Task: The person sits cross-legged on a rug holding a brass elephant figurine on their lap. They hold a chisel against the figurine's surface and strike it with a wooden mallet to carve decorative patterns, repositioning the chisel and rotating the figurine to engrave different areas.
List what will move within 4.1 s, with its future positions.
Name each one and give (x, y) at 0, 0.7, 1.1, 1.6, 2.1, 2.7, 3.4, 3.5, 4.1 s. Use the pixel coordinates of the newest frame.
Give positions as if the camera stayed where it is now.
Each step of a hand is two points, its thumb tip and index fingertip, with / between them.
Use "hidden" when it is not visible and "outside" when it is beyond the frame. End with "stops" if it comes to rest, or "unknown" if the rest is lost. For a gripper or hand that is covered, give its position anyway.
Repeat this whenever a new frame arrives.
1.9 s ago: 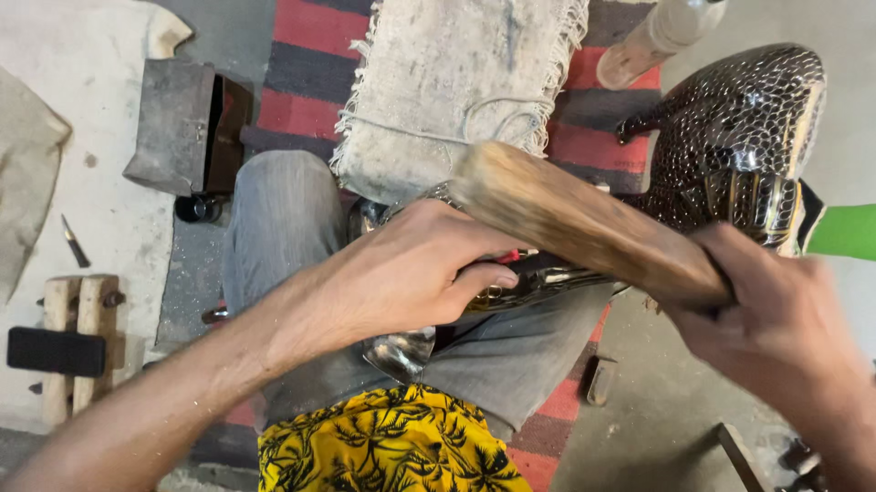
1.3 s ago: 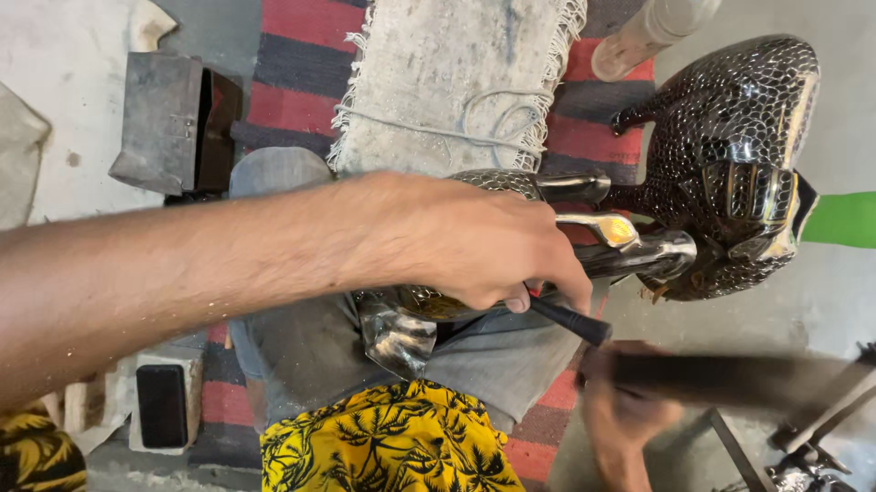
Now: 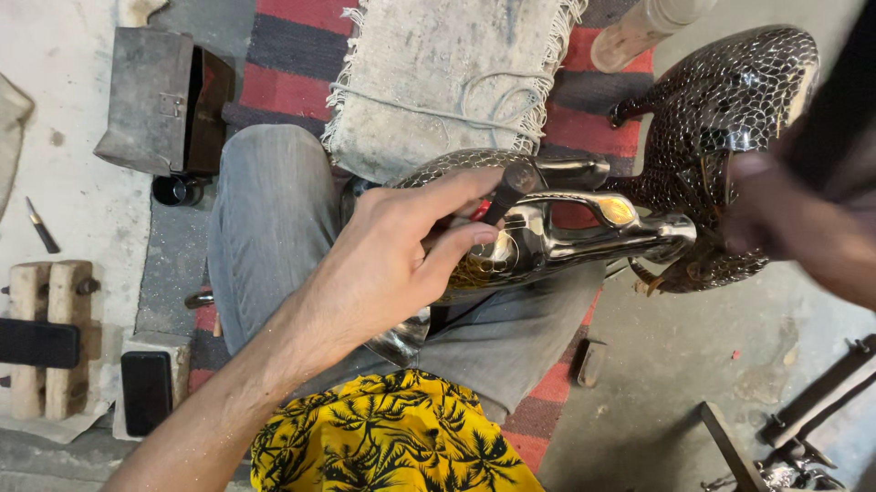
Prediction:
wooden mallet stick: (835, 109) (356, 101) (363, 138) (549, 174) (630, 229) (729, 378) (624, 373) (672, 386) (677, 363)
steel chisel with red band: (504, 195) (439, 221) (441, 225) (487, 224) (519, 243) (559, 299) (545, 330) (594, 305) (568, 317)
left hand: (484, 233)/(494, 175) (460, 243)/(440, 212) (458, 244)/(444, 213) (489, 248)/(486, 214) (509, 264)/(556, 228) (516, 297)/(584, 292) (509, 294)/(569, 319) (532, 287)/(609, 295) (511, 290)/(576, 312)
right hand: (713, 191)/(731, 193) (638, 197)/(589, 92) (665, 206)/(612, 144) (718, 232)/(713, 189) (686, 281)/(713, 280) (616, 334)/(631, 346) (568, 333)/(586, 344) (563, 346)/(573, 355) (570, 345)/(580, 339)

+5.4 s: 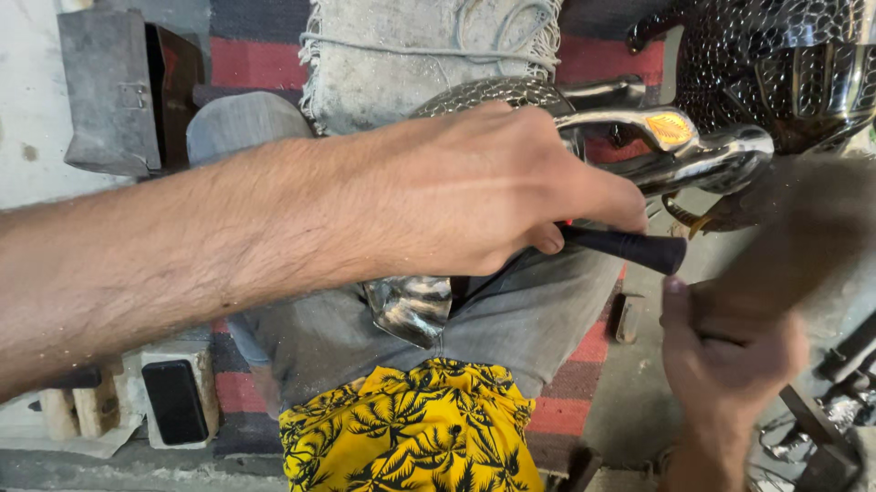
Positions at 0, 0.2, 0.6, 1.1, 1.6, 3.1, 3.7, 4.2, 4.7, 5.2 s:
wooden mallet stick: (780, 253) (744, 268) (682, 330) (734, 267) hidden (761, 339) (651, 317) (734, 293) (736, 407) (789, 179)
steel chisel with red band: (619, 245) (614, 253) (595, 296) (520, 167) (509, 165) (591, 268) (583, 314) (591, 254) (582, 299) (536, 78)
left hand: (531, 216)/(623, 220) (549, 238)/(636, 230) (547, 249)/(631, 267) (523, 203)/(524, 124) (508, 198)/(498, 156) (513, 243)/(605, 255) (508, 267)/(571, 282) (524, 250)/(608, 244) (529, 250)/(603, 283) (537, 113)/(563, 34)
right hand: (676, 280)/(691, 293) (645, 276)/(667, 289) (600, 300)/(611, 308) (606, 298)/(619, 296) (780, 189)/(791, 170) (626, 290)/(658, 293) (585, 298)/(610, 298) (605, 297)/(622, 302) (624, 301)/(651, 319) (763, 168)/(774, 125)

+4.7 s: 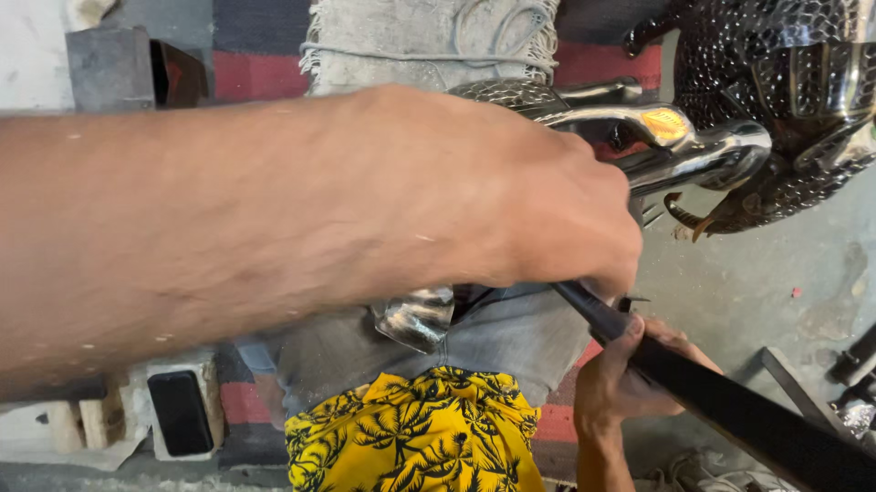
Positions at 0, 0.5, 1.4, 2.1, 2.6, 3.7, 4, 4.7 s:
wooden mallet stick: (746, 414) (792, 182) (799, 250) (800, 321) (728, 280) outside (829, 20) (703, 33)
steel chisel with red band: (586, 306) (533, 89) (516, 113) (603, 261) (606, 251) (467, 165) (454, 164) (539, 161)
left hand: (531, 257)/(607, 290) (535, 122)/(559, 45) (505, 160)/(531, 79) (545, 253)/(635, 246) (531, 224)/(627, 236) (477, 196)/(464, 142) (473, 195)/(454, 146) (505, 205)/(516, 150)
right hand: (629, 307)/(657, 325) (766, 171)/(775, 128) (684, 249)/(720, 246) (660, 308)/(669, 317) (663, 298)/(691, 292) (750, 192)/(756, 211) (711, 142)/(685, 120) (733, 162)/(758, 112)

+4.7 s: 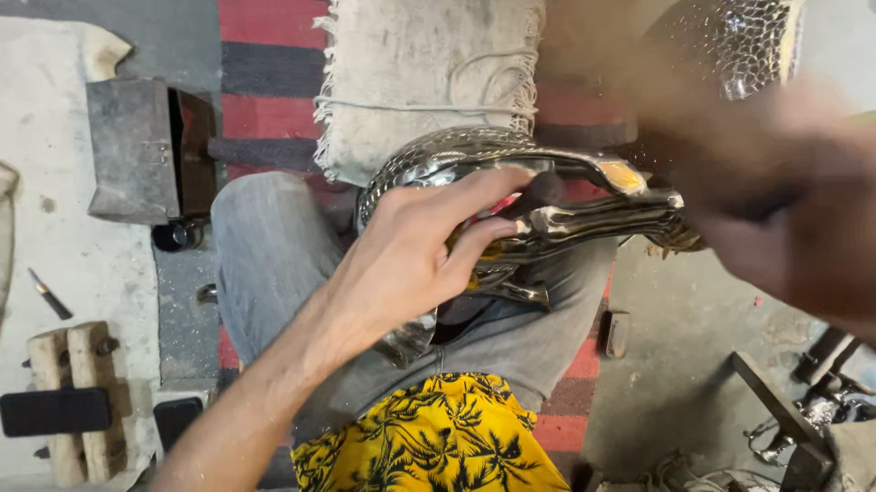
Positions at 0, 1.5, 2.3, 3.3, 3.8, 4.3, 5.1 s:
wooden mallet stick: (657, 89) (737, 420) (765, 258) (790, 107) (522, 75) (528, 154) (759, 274)
steel chisel with red band: (528, 197) (551, 301) (576, 223) (473, 177) (451, 200) (493, 202) (570, 243)
left hand: (501, 234)/(508, 187) (509, 272)/(574, 298) (529, 240)/(587, 197) (488, 213)/(477, 161) (477, 224)/(458, 194) (502, 223)/(500, 182) (528, 249)/(584, 228)
right hand: (689, 193)/(705, 153) (602, 307)/(621, 315) (656, 303)/(672, 305) (694, 201)/(715, 199) (674, 185)/(642, 118) (684, 191)/(706, 139) (626, 282)/(643, 295)

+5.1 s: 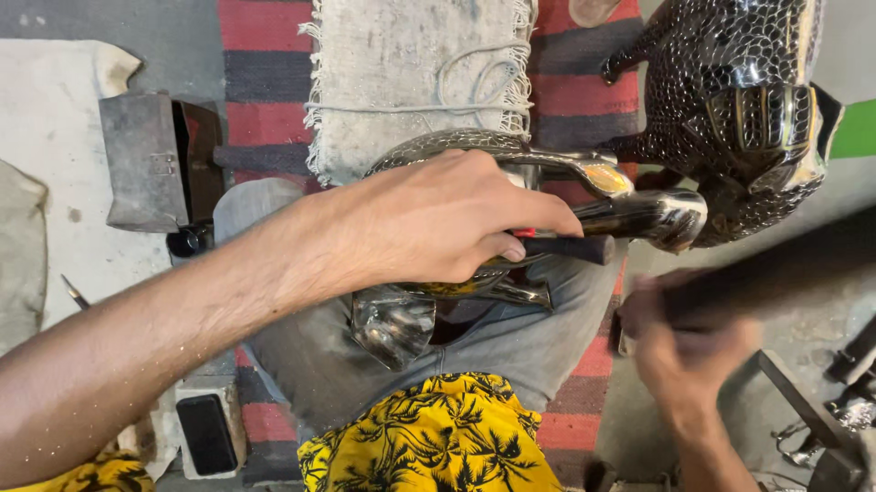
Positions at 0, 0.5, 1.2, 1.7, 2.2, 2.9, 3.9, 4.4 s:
wooden mallet stick: (773, 273) (757, 259) (761, 294) (656, 136) (503, 141) (512, 127) (461, 127) (616, 60)
steel chisel with red band: (561, 247) (577, 199) (576, 240) (542, 183) (473, 196) (474, 199) (456, 186) (502, 167)
left hand: (517, 254)/(575, 231) (545, 230)/(616, 173) (521, 249)/(589, 222) (510, 218)/(541, 160) (486, 214)/(470, 167) (480, 221)/(476, 181) (468, 212)/(455, 175) (487, 209)/(490, 149)
right hand: (631, 282)/(649, 295) (627, 309)/(652, 301) (633, 296)/(651, 302) (676, 237)/(702, 216) (660, 171)/(654, 106) (657, 192)/(669, 140) (623, 151)/(604, 67) (637, 182)/(657, 131)

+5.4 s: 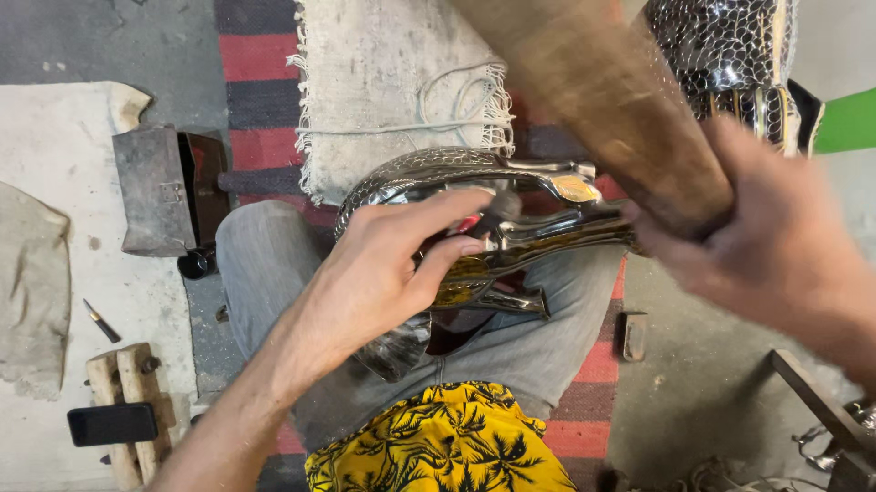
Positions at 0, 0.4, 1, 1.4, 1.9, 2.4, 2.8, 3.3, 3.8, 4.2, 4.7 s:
wooden mallet stick: (609, 96) (767, 269) (756, 399) (740, 384) (632, 235) (592, 137) (467, 131) (459, 93) (757, 256) (754, 309) (739, 318)
steel chisel with red band: (490, 213) (528, 199) (566, 309) (563, 299) (549, 237) (489, 190) (440, 197) (423, 165) (550, 233) (556, 260) (556, 261)
left hand: (470, 249)/(479, 207) (505, 235)/(544, 173) (509, 303)/(598, 313) (503, 291)/(591, 300) (498, 252)/(539, 229) (473, 232)/(483, 186) (448, 227)/(433, 183) (451, 202)/(439, 166) (513, 254)/(574, 213) (511, 264)/(576, 244) (514, 275)/(586, 251)
right hand: (629, 229)/(659, 184) (636, 308)/(669, 286) (629, 353)/(653, 359) (604, 355)/(631, 352) (654, 315)/(688, 317) (659, 229)/(701, 197) (618, 165)/(618, 103) (631, 192)/(630, 133) (643, 330)/(661, 324) (626, 326)/(632, 337) (598, 331)/(609, 338)

